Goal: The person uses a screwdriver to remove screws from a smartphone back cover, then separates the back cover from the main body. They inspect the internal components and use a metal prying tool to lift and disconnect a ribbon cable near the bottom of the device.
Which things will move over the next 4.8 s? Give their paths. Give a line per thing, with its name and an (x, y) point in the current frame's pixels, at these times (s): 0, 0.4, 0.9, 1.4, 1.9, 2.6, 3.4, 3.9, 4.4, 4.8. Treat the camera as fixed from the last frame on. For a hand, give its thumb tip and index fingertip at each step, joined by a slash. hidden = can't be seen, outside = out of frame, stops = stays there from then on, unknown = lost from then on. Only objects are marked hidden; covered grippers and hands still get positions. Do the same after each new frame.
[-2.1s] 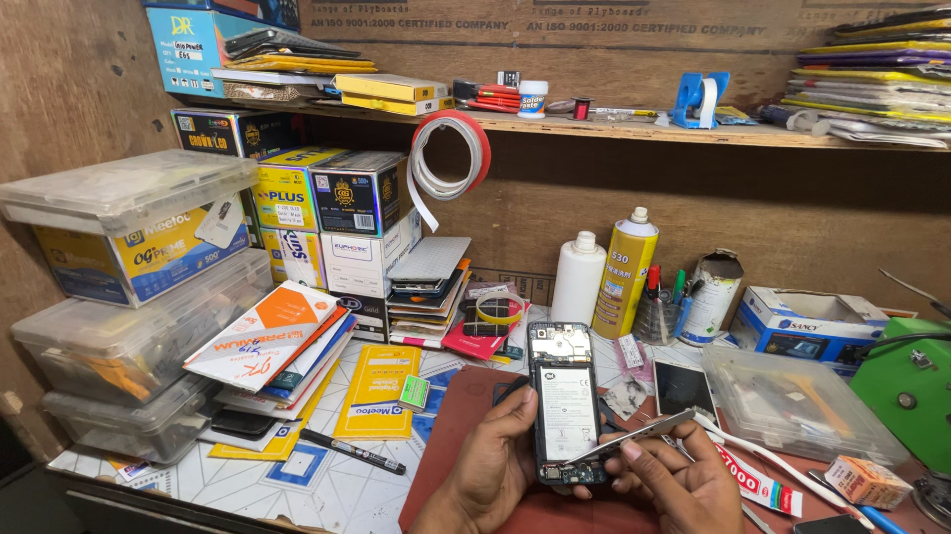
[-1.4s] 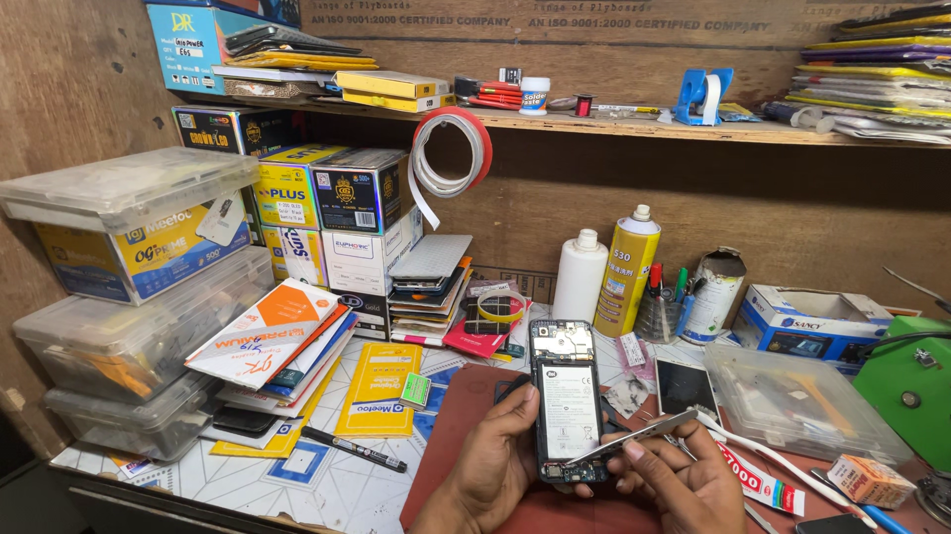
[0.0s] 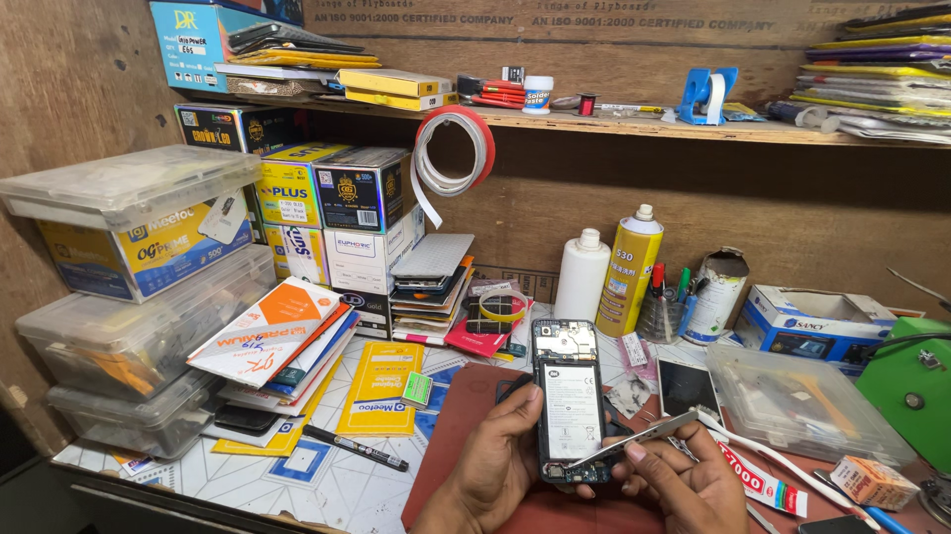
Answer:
opened smartphone with exposed battery: (569, 400) (572, 404) (572, 405) (574, 405) (575, 406) (578, 420) (524, 446) (529, 460) (572, 483) (573, 490)
metal tweezers-like prying tool: (633, 439) (631, 439) (630, 439) (631, 440) (632, 441) (670, 428) (645, 439) (666, 433) (666, 443) (659, 443)
left hand: (531, 386)/(580, 387) (545, 393)/(582, 389) (547, 395)/(581, 388) (547, 396)/(584, 389) (547, 397)/(583, 390) (550, 408)/(581, 402) (505, 432)/(518, 422) (499, 441)/(509, 428) (551, 459)/(551, 448) (552, 473)/(534, 454)
right hand: (642, 453)/(649, 428) (641, 453)/(649, 430) (641, 452)/(649, 429) (641, 453)/(650, 427) (641, 452)/(649, 427) (676, 441)/(692, 423) (640, 447)/(661, 431) (660, 441)/(683, 433) (661, 448)/(683, 442) (652, 449)/(675, 441)

